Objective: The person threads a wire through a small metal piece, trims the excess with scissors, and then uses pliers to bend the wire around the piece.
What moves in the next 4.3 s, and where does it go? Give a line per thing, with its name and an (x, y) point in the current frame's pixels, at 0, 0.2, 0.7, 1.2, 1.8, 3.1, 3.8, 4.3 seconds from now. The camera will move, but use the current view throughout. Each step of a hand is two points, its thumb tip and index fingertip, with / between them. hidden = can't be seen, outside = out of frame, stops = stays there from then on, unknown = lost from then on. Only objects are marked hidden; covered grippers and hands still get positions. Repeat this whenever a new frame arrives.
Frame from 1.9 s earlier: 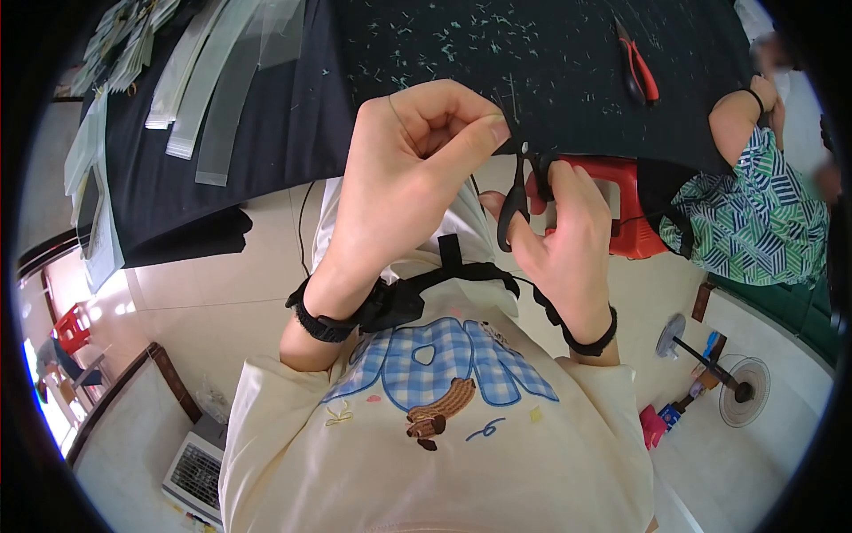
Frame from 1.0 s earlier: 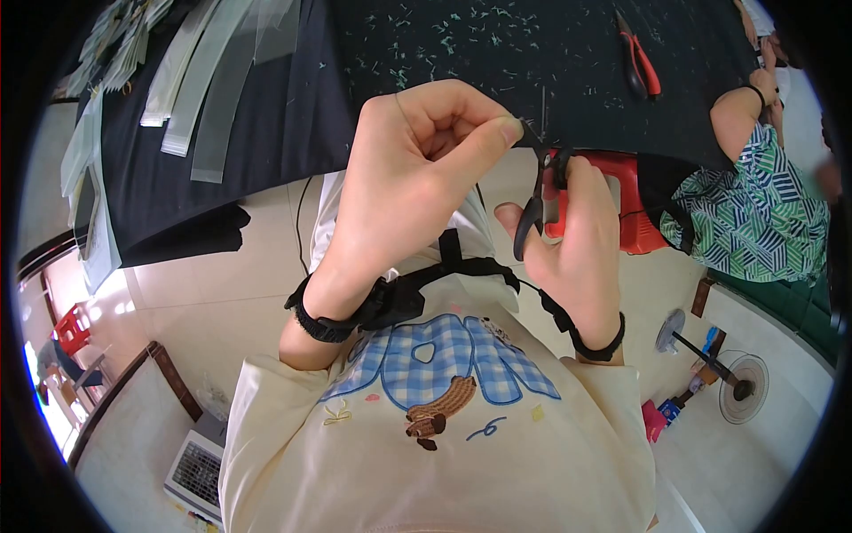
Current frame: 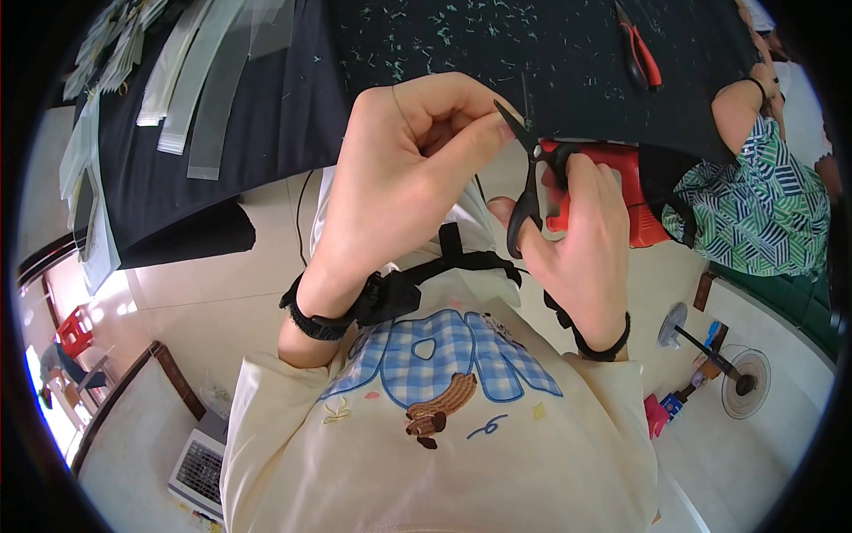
right hand: (504, 207)/(553, 174) (509, 210)/(557, 194) (518, 214)/(554, 199) (517, 210)/(547, 200) (504, 209)/(545, 168) (495, 212)/(543, 185) (502, 211)/(549, 175) (509, 211)/(552, 185)

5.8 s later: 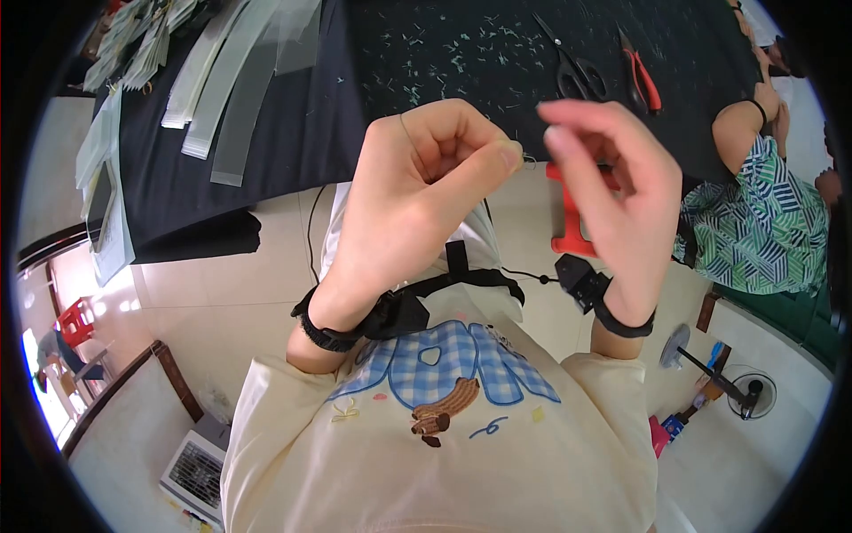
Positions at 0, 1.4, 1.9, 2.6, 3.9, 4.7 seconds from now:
small metal hook with thin wire: (528, 160) (531, 175) (533, 178) (534, 187) stops
left hand: (509, 154)/(504, 168) (509, 170)/(506, 177) (510, 171)/(507, 177) (509, 190)/(509, 191) (512, 178)/(506, 184) (507, 181)/(502, 182)
right hand: (554, 134)/(553, 110) (537, 195)/(548, 178) (543, 194)/(554, 177) (552, 193)/(551, 179) (538, 200)/(552, 183) (543, 200)/(551, 185)

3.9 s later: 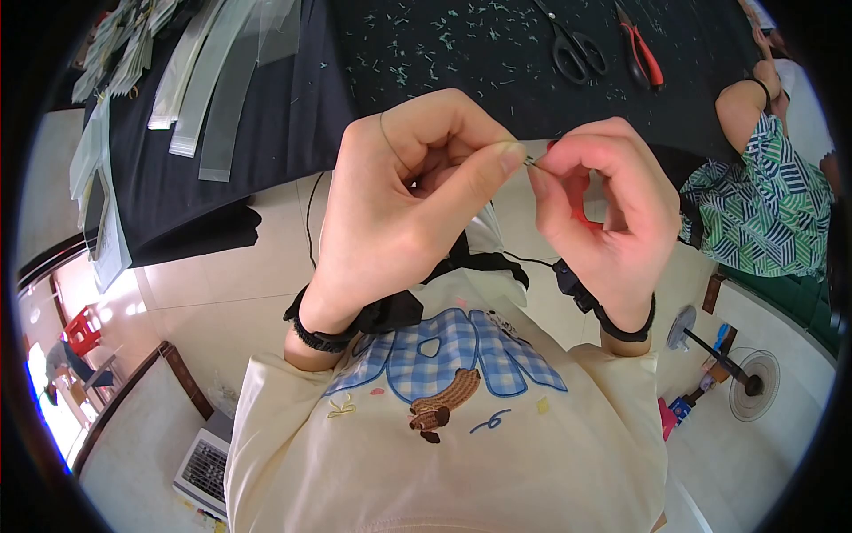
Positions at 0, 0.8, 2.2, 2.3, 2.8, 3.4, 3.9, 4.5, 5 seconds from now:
left hand: (505, 154)/(499, 161) (500, 158)/(495, 159) (493, 153)/(490, 161) (494, 154)/(490, 162) (503, 161)/(497, 164) (502, 167)/(496, 170) (500, 170)/(497, 170) (499, 150)/(492, 163) (497, 157)/(493, 165)
right hand: (536, 178)/(550, 158) (542, 178)/(549, 161) (535, 176)/(545, 161) (535, 175)/(545, 159) (531, 172)/(540, 157) (550, 170)/(540, 160) (543, 184)/(543, 176) (525, 178)/(534, 153) (525, 176)/(539, 162)

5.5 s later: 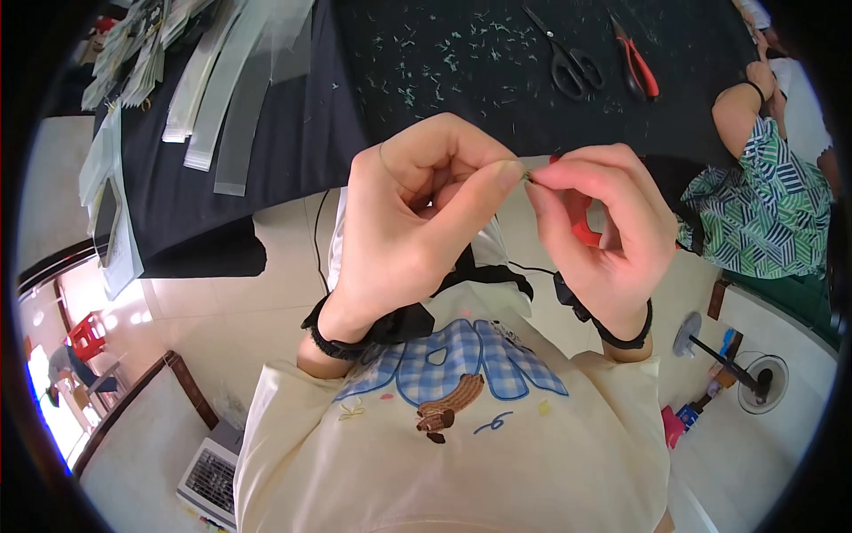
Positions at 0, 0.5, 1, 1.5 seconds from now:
small metal hook with thin wire: (526, 176) (527, 185) (516, 152) (519, 148)
left hand: (505, 171)/(502, 175) (504, 189)/(498, 193) (493, 157)/(487, 161) (492, 171)/(493, 168)
right hand: (532, 191)/(547, 173) (541, 191)/(556, 176) (531, 171)/(548, 157) (523, 171)/(530, 162)

